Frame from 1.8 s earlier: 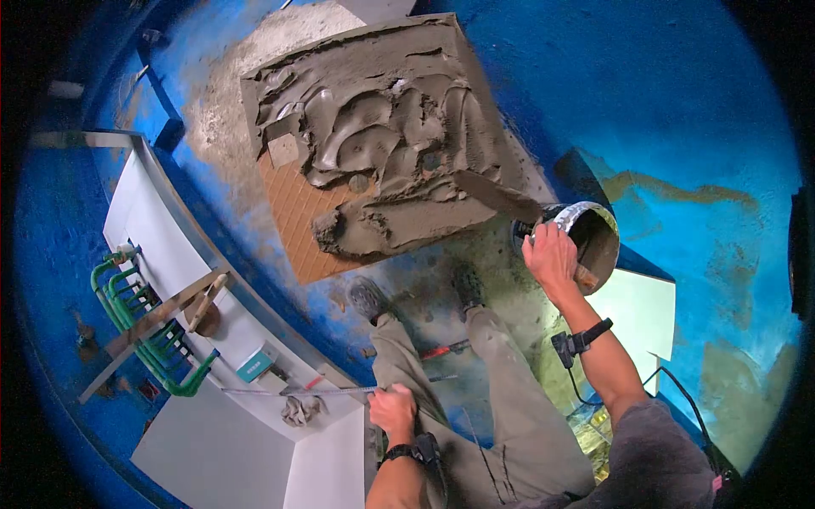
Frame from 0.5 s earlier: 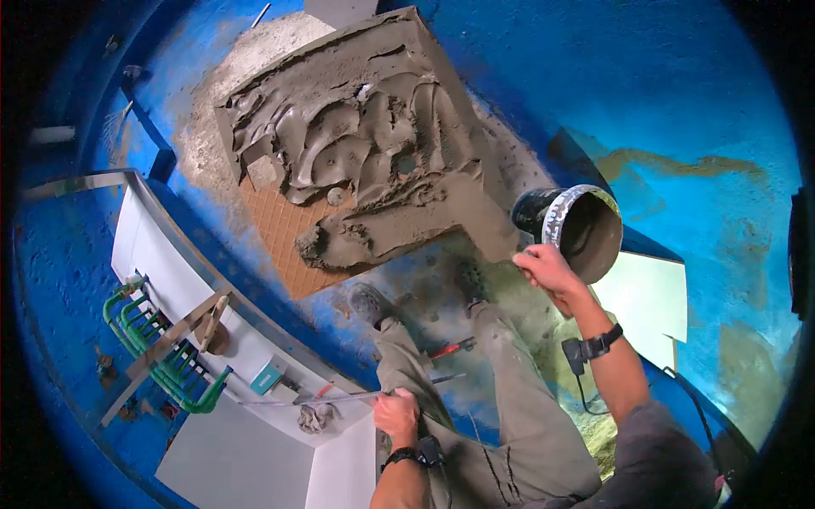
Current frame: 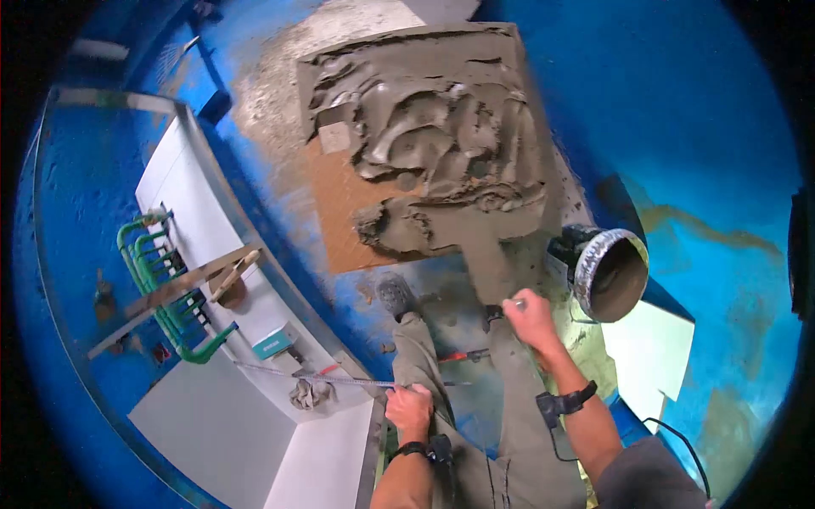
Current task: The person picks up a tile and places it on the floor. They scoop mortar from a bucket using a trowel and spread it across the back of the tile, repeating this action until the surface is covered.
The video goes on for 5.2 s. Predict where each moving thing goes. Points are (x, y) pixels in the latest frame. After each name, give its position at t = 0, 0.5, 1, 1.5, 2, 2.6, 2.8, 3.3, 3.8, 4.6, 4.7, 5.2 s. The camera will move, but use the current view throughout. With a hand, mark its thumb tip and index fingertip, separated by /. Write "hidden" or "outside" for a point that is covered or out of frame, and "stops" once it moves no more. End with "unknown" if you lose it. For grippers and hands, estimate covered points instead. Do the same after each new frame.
wooden-handled steel trowel: (492, 275) (361, 277) (360, 294) (388, 206) (353, 281) (376, 277) (383, 247) (395, 201) (368, 231) (370, 210) (374, 204) (437, 258)
left hand: (415, 388)/(401, 392) (397, 392)/(389, 398) (393, 391)/(387, 397) (392, 390)/(384, 395) (394, 390)/(388, 396) (390, 387)/(384, 393) (387, 386)/(382, 392) (391, 387)/(385, 393) (392, 384)/(385, 389) (389, 385)/(384, 392) (389, 386)/(384, 392) (397, 389)/(389, 394)
right hand: (508, 300)/(515, 306) (370, 300)/(378, 309) (373, 316)/(387, 317) (419, 226)/(425, 222) (368, 307)/(379, 313) (404, 297)/(412, 292) (416, 248)/(418, 243) (407, 231)/(419, 227) (395, 240)/(402, 236) (396, 231)/(401, 225) (402, 226)/(407, 221) (468, 281)/(472, 278)

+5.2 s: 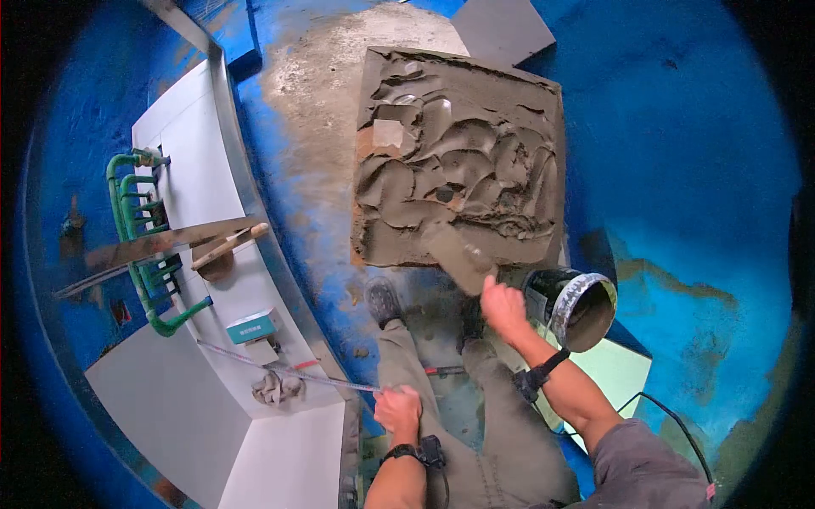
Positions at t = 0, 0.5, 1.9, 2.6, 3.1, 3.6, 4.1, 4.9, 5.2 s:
wooden-handled steel trowel: (466, 267) (432, 266) (459, 303) (391, 299) (375, 300) (353, 264) (372, 196) (359, 157) (343, 176)
left hand: (403, 389)/(390, 394) (409, 386)/(394, 391) (435, 408)/(419, 413) (429, 409)/(415, 415) (416, 409)/(402, 415) (398, 396)/(388, 401) (384, 383)/(373, 386) (389, 367)/(382, 376) (393, 369)/(387, 379)
right hand: (492, 292)/(494, 290) (440, 292)/(448, 295) (476, 318)/(484, 319) (412, 316)/(421, 317) (391, 320)/(399, 320) (378, 282)/(388, 272) (397, 214)/(407, 205) (379, 155)/(385, 155) (363, 172)/(368, 169)

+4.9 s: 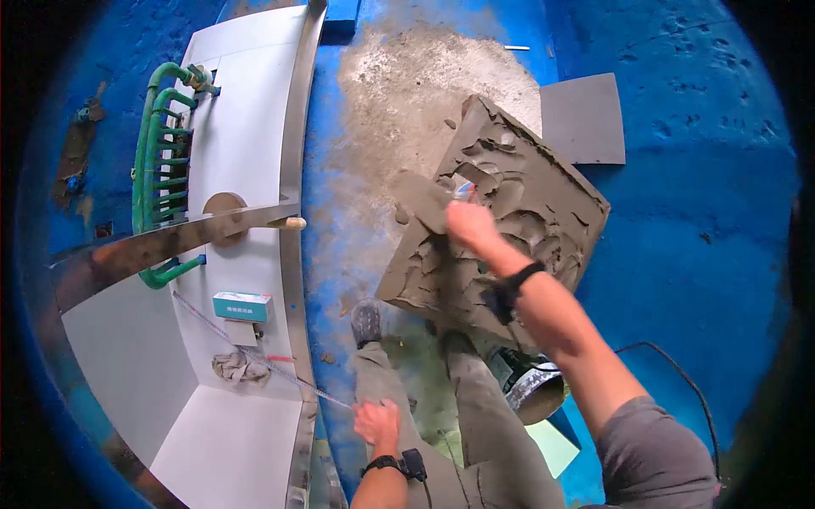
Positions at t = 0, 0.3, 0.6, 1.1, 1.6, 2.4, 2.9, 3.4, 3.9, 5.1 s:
wooden-handled steel trowel: (433, 209) (413, 223) (425, 237) (495, 239) (483, 225) (478, 229) (522, 228) (490, 267) (484, 270) (456, 346)
left hand: (382, 402)/(370, 407) (382, 404)/(371, 409) (381, 404)/(368, 409) (389, 409)/(370, 411) (389, 408)/(369, 409) (387, 407)/(366, 406) (391, 406)/(370, 407) (400, 406)/(379, 407) (398, 406)/(376, 408) (376, 419)/(356, 413)
right hand: (453, 219)/(457, 219) (436, 230)/(439, 227) (451, 254)/(458, 244) (497, 261)/(497, 271) (481, 243)/(489, 251) (476, 269)/(484, 265) (527, 257)/(533, 260) (495, 287)/(499, 300) (482, 299)/(493, 303) (445, 373)/(456, 377)

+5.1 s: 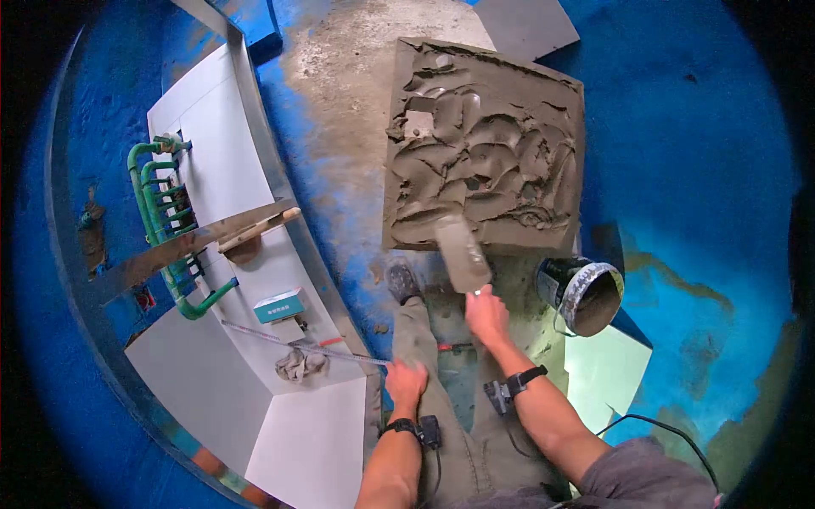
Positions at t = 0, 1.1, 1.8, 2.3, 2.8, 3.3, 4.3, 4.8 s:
wooden-handled steel trowel: (467, 266) (462, 254) (577, 311) (622, 319) (589, 304) (599, 306) (550, 196) (506, 160)
left hand: (419, 363)/(401, 364) (442, 358)/(423, 359) (465, 354)/(447, 352) (465, 340)/(448, 338) (468, 355)/(453, 345) (495, 349)/(468, 337) (447, 327)/(429, 331) (438, 334)/(424, 340)
right hand: (464, 295)/(479, 297) (476, 280)/(484, 283) (573, 333)/(575, 338) (618, 340)/(621, 339) (585, 309)/(584, 313) (595, 322)/(593, 330) (549, 210)/(557, 209) (525, 175)/(530, 181)

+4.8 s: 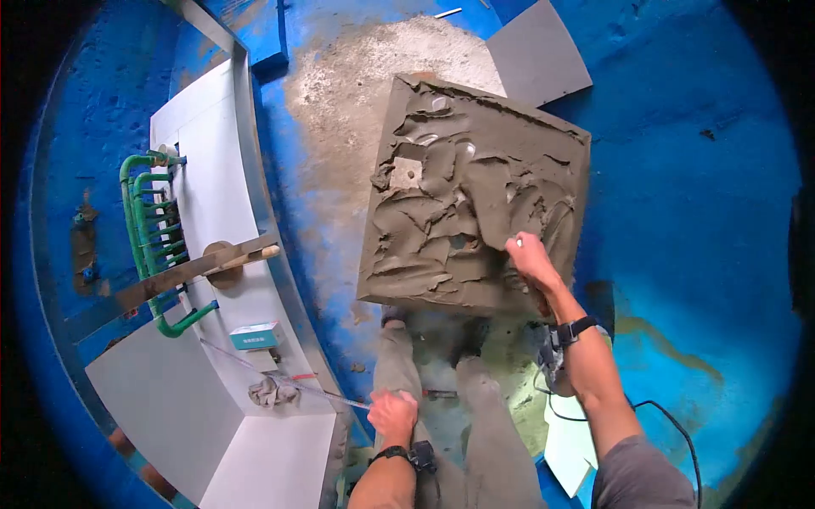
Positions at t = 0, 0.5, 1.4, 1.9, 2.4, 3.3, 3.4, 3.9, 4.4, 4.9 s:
wooden-handled steel trowel: (494, 221) (457, 257) (438, 284) (415, 285) (413, 295) (470, 237) (463, 241) (381, 194) (463, 239) (432, 256)
right hand: (513, 240)/(519, 245) (469, 277)/(471, 285) (447, 307)/(454, 313) (428, 307)/(433, 313) (438, 314)/(448, 310) (493, 259)/(497, 252) (492, 260)/(499, 254) (409, 202)/(414, 202) (461, 268)/(477, 270) (438, 287)/(449, 291)

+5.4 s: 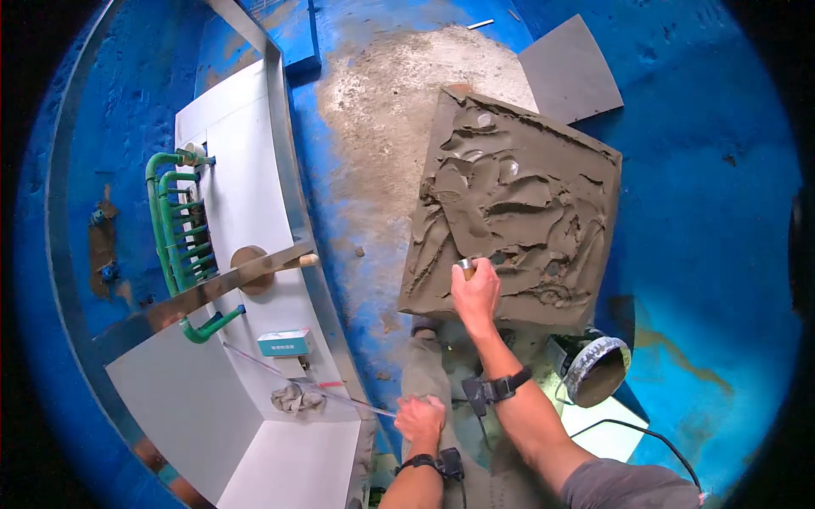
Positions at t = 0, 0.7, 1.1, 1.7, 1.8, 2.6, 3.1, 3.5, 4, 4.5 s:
wooden-handled steel trowel: (470, 234) (461, 236) (427, 197) (428, 206) (455, 170) (524, 110) (636, 176) (630, 203) (626, 161) (561, 221)
left hand: (430, 398)/(414, 402) (429, 397)/(411, 400) (426, 399)/(410, 400) (424, 395)/(409, 397) (424, 394)/(409, 396) (439, 389)/(421, 391) (454, 378)/(435, 380) (465, 381)/(445, 382) (465, 387)/(444, 389) (468, 389)/(448, 392)
right hand: (457, 265)/(472, 265) (468, 262)/(479, 271) (436, 213)/(451, 217) (435, 226)/(453, 229) (465, 194)/(483, 195) (525, 126)/(523, 128) (633, 187)/(630, 193) (629, 212)/(625, 221) (626, 171)/(626, 184) (580, 245)/(581, 245)

